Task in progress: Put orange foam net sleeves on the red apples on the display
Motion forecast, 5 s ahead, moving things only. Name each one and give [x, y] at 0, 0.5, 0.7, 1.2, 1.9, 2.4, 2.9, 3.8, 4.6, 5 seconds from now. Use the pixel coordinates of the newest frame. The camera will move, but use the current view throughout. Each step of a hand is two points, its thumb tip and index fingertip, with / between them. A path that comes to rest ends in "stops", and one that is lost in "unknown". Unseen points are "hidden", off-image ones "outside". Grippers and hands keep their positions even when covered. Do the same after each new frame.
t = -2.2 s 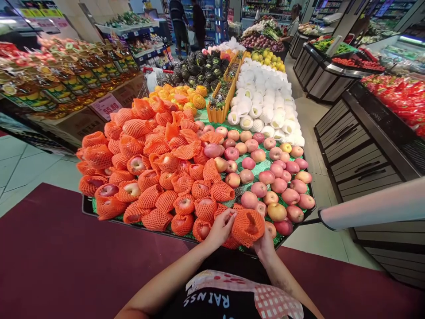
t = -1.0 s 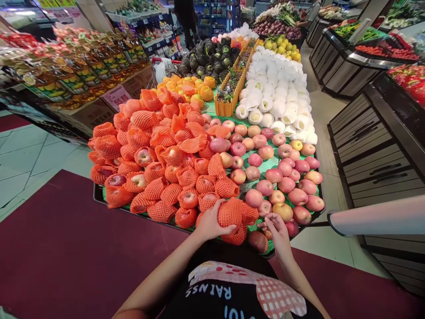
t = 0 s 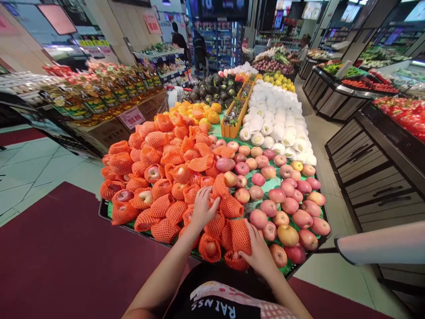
orange foam net sleeve: [240, 237] [240, 237] [240, 237] [240, 237] [245, 231] [261, 229] [303, 264] [245, 263] [235, 214] [225, 240]
red-yellow apple: [230, 179] [230, 179] [230, 179] [230, 179] [230, 179] [230, 179] [233, 180] [228, 219] [229, 217] [211, 242]
left hand: [218, 198]/[216, 189] [223, 199]/[224, 192] [218, 196]/[221, 193] [221, 195]/[223, 189] [240, 225]/[240, 211] [232, 194]/[231, 190] [238, 185]/[231, 172] [231, 259]/[233, 260] [223, 209]/[222, 214] [211, 214]/[210, 223]
right hand: [242, 251]/[244, 221] [248, 235]/[252, 218] [252, 233]/[256, 217] [259, 214]/[260, 203] [245, 237]/[239, 206] [260, 217]/[265, 220] [314, 246]/[313, 250] [246, 246]/[243, 244] [236, 208]/[237, 214] unknown

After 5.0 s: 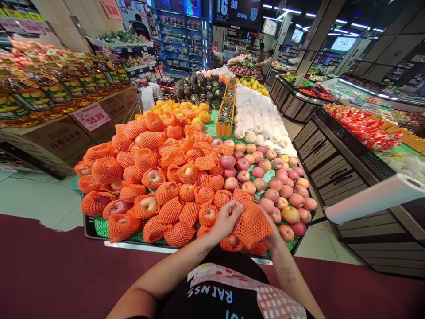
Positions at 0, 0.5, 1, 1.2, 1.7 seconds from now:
orange foam net sleeve: [251, 226] [248, 241] [251, 230] [245, 231] [255, 236]
red-yellow apple: [250, 226] [247, 245] [245, 233] [241, 232] [252, 235]
left hand: [243, 203]/[239, 212] [245, 217]/[237, 228] [253, 258]/[242, 213] [248, 247]/[239, 213] [254, 256]/[252, 216]

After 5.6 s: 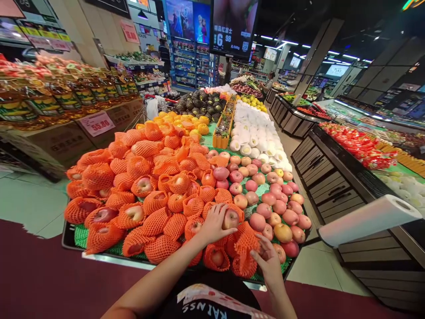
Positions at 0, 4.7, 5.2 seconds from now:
orange foam net sleeve: [230, 219] [279, 274] [244, 266]
red-yellow apple: [230, 219] [281, 272] [244, 265]
left hand: [236, 230]/[231, 207] [254, 259]/[266, 257] [230, 259]/[220, 266]

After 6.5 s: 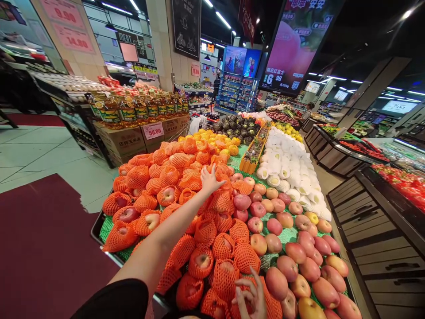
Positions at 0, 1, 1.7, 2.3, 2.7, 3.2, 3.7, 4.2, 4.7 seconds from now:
orange foam net sleeve: hidden [258, 273] [247, 282] outside outside [214, 313] outside outside outside
red apple: [276, 283] [276, 283] [276, 283] [275, 279] [278, 279] [248, 276] [251, 282] stops
left hand: [226, 182]/[218, 170] [249, 299]/[264, 281] [244, 273]/[243, 267] [245, 301]/[229, 300] [227, 316]/[216, 299] [221, 287]/[209, 285] outside outside/[239, 315] outside/[243, 312]
right hand: [238, 286]/[247, 265] [261, 304]/[257, 282] outside/[251, 310] [267, 283]/[283, 275] [267, 283]/[281, 269] [247, 279]/[257, 258] [286, 315]/[252, 284] outside/[298, 284] outside/[305, 318]

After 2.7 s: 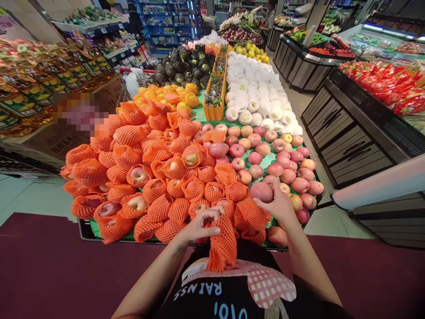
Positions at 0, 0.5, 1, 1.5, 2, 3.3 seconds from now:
orange foam net sleeve: [223, 237] [214, 234] [234, 248] [223, 238] [227, 241] [240, 201]
red apple: [261, 192] [237, 201] [235, 203] [235, 203] [235, 203] [239, 203]
left hand: [221, 231]/[213, 226] [211, 218]/[205, 221] [240, 229]/[239, 227] [239, 228]/[235, 226] [238, 227]/[237, 223] [232, 191]/[232, 195]
right hand: [253, 199]/[263, 185] [235, 203]/[241, 186] [264, 210]/[237, 204] [301, 199]/[274, 188] [302, 201]/[280, 206] [245, 189]/[248, 195]

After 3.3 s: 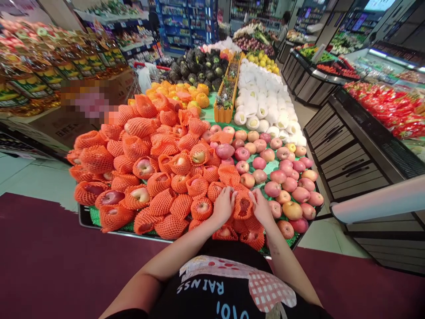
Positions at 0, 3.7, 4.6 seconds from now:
orange foam net sleeve: [243, 204] [282, 193] [265, 198]
red apple: [243, 206] [281, 187] [265, 197]
left hand: [236, 193]/[236, 197] [234, 233]/[237, 201] [223, 216]/[228, 202]
right hand: [250, 192]/[251, 199] [274, 194]/[292, 183] [270, 207]/[276, 187]

